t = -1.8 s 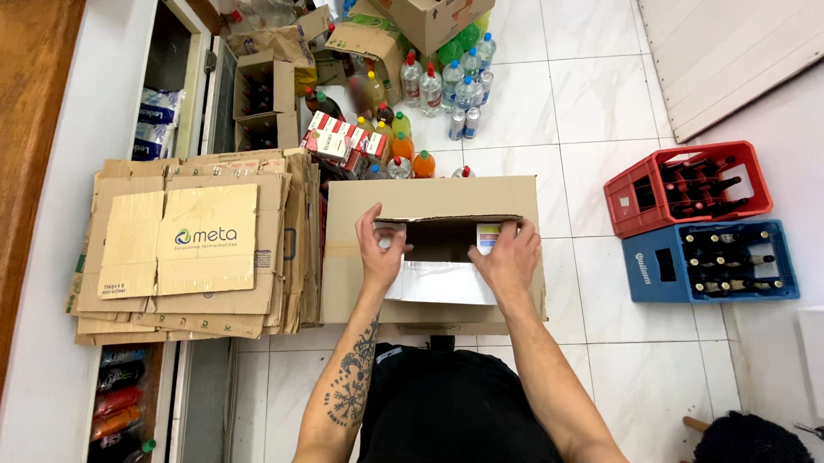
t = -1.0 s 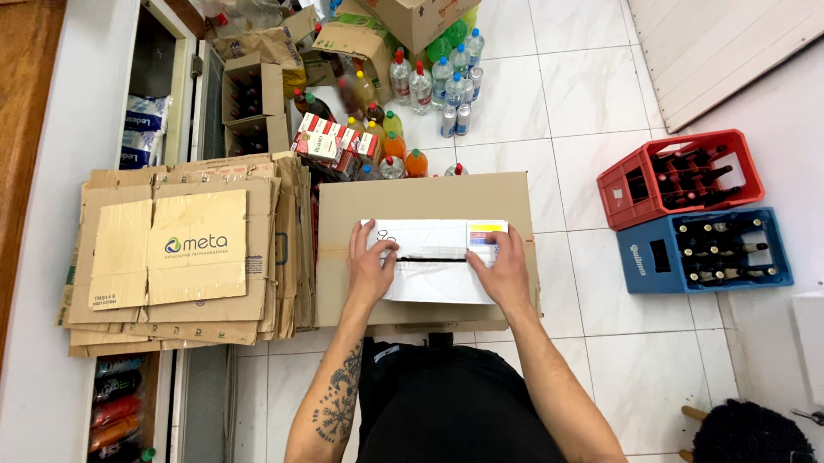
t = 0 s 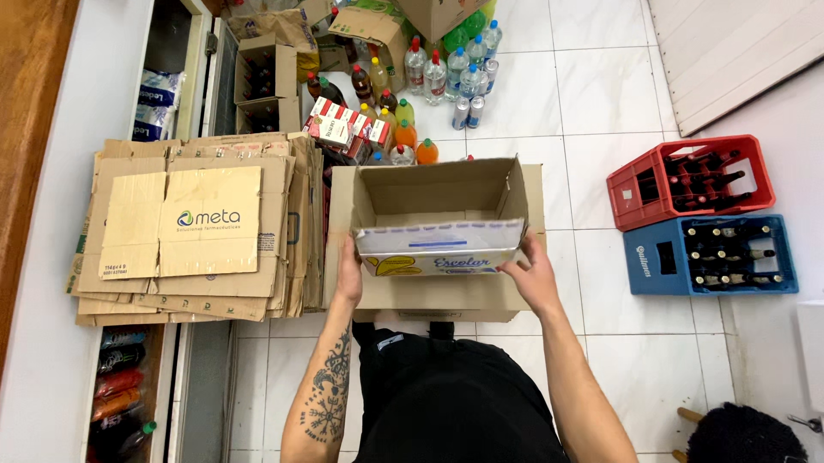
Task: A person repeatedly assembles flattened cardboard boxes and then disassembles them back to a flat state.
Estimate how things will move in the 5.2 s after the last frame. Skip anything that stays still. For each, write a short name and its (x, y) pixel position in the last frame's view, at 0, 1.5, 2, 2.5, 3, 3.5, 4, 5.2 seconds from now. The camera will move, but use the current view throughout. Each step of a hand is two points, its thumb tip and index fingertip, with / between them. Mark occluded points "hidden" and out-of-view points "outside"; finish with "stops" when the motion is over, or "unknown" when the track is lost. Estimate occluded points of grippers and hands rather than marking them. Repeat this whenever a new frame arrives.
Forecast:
white Escolar cardboard box: (440, 221) (449, 257) (449, 265) (446, 265) (448, 263) (400, 231) (296, 233) outside
left hand: (348, 234)/(356, 218) (405, 248)/(382, 208) (416, 230)/(391, 210) (405, 258)/(403, 246) (391, 248)/(377, 245) (306, 255)/(305, 240) (139, 342)/(152, 316) outside
right hand: (495, 262)/(519, 226) (478, 254)/(510, 224) (498, 243)/(510, 228) (491, 246)/(497, 250) (502, 243)/(520, 240) (466, 232)/(467, 203) (329, 245)/(322, 213) outside

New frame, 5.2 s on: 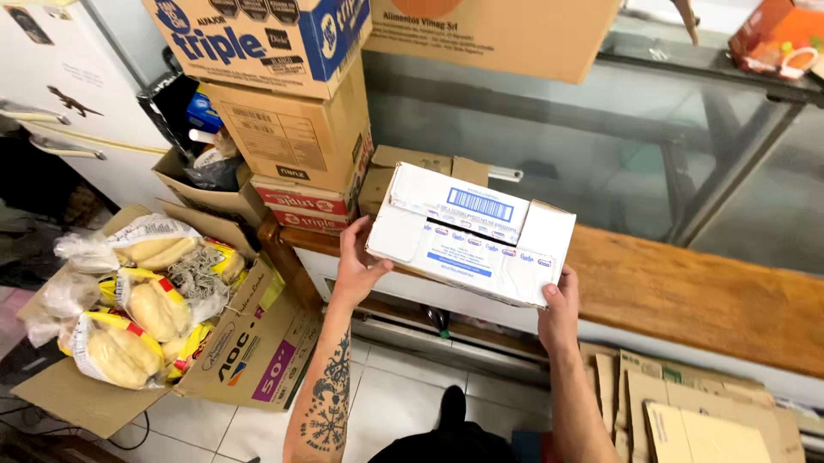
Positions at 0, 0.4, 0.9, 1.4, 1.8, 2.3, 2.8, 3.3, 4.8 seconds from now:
white Escolar cardboard box: (470, 235) (440, 183) (417, 176) (424, 163) (424, 163) (424, 163) (424, 163) (424, 163) hidden
small brown meta cardboard box: (708, 437) (708, 437) (708, 437) (708, 437) (708, 437) (708, 437) (708, 437) (708, 437) outside
left hand: (397, 267)/(373, 217) (389, 187)/(361, 182) (401, 197)/(357, 176) (420, 237)/(398, 217) (484, 316)/(479, 284) outside/(606, 453) outside outside outside
right hand: (544, 283)/(550, 260) (526, 188)/(522, 187) (510, 180)/(502, 172) (526, 245)/(519, 235) (584, 376)/(576, 363) outside outside outside outside

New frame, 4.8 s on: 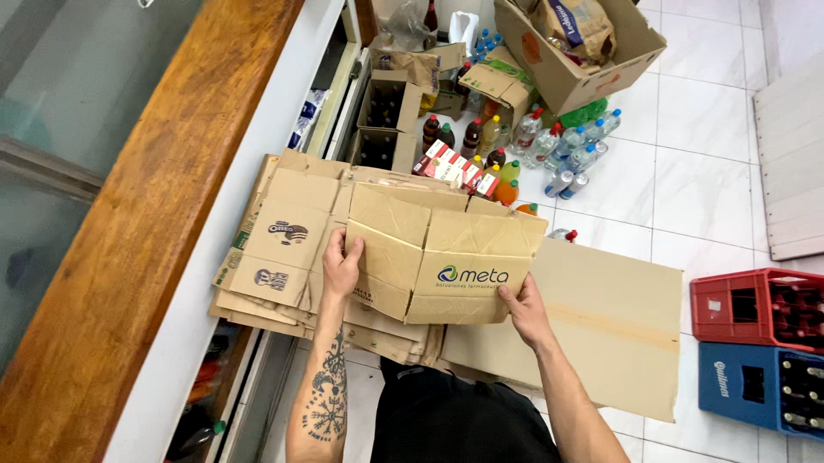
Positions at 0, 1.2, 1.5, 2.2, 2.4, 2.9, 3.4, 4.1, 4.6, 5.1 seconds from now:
small brown meta cardboard box: (440, 255) (604, 326) (606, 322) (606, 322) (603, 322) (611, 331) (614, 334) (611, 330) (630, 295) (601, 322)
left hand: (360, 236)/(357, 235) (544, 298)/(551, 280) (536, 295)/(563, 274) (536, 299)/(566, 270) (540, 303)/(572, 275) (576, 297)/(583, 284) (570, 315)/(573, 307) (556, 315)/(540, 279) (541, 312)/(550, 290) (543, 314)/(538, 308)
right hand: (502, 282)/(506, 269) (628, 374)/(665, 348) (628, 372)/(633, 363) (632, 370)/(622, 364) (623, 344)/(623, 341) (614, 320)/(642, 314) (669, 331)/(667, 319) (634, 328)/(661, 311) (686, 331)/(676, 320) (628, 375)/(637, 329)

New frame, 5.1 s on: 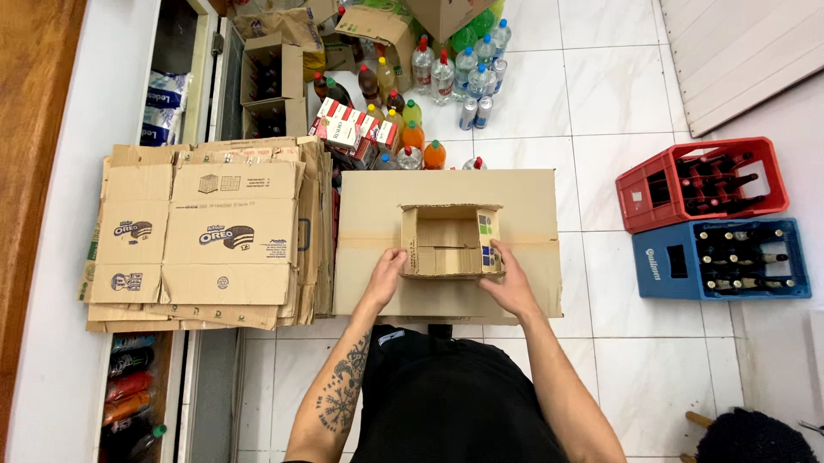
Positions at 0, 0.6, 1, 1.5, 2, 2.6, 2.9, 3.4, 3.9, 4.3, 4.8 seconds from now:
small brown meta cardboard box: (449, 242) (449, 247) (453, 241) (450, 238) (452, 251) (451, 251) (450, 252) (454, 250) (446, 256) (321, 274) (134, 445)
left hand: (401, 249)/(407, 244) (392, 254)/(391, 218) (410, 262)/(406, 220) (438, 226)/(394, 195) (424, 231)/(415, 220) (436, 246)/(465, 233) (431, 274)/(463, 239) (425, 253)/(412, 227) (411, 275)/(393, 244) (280, 320)/(249, 292) outside
right hand: (483, 286)/(491, 240) (475, 253)/(487, 254) (468, 242)/(493, 206) (472, 236)/(496, 201) (490, 235)/(500, 226) (491, 236)/(502, 226) (492, 237)/(500, 226) (479, 245)/(499, 235) (475, 249)/(486, 246) (372, 263)/(373, 229) (164, 405)/(158, 370)

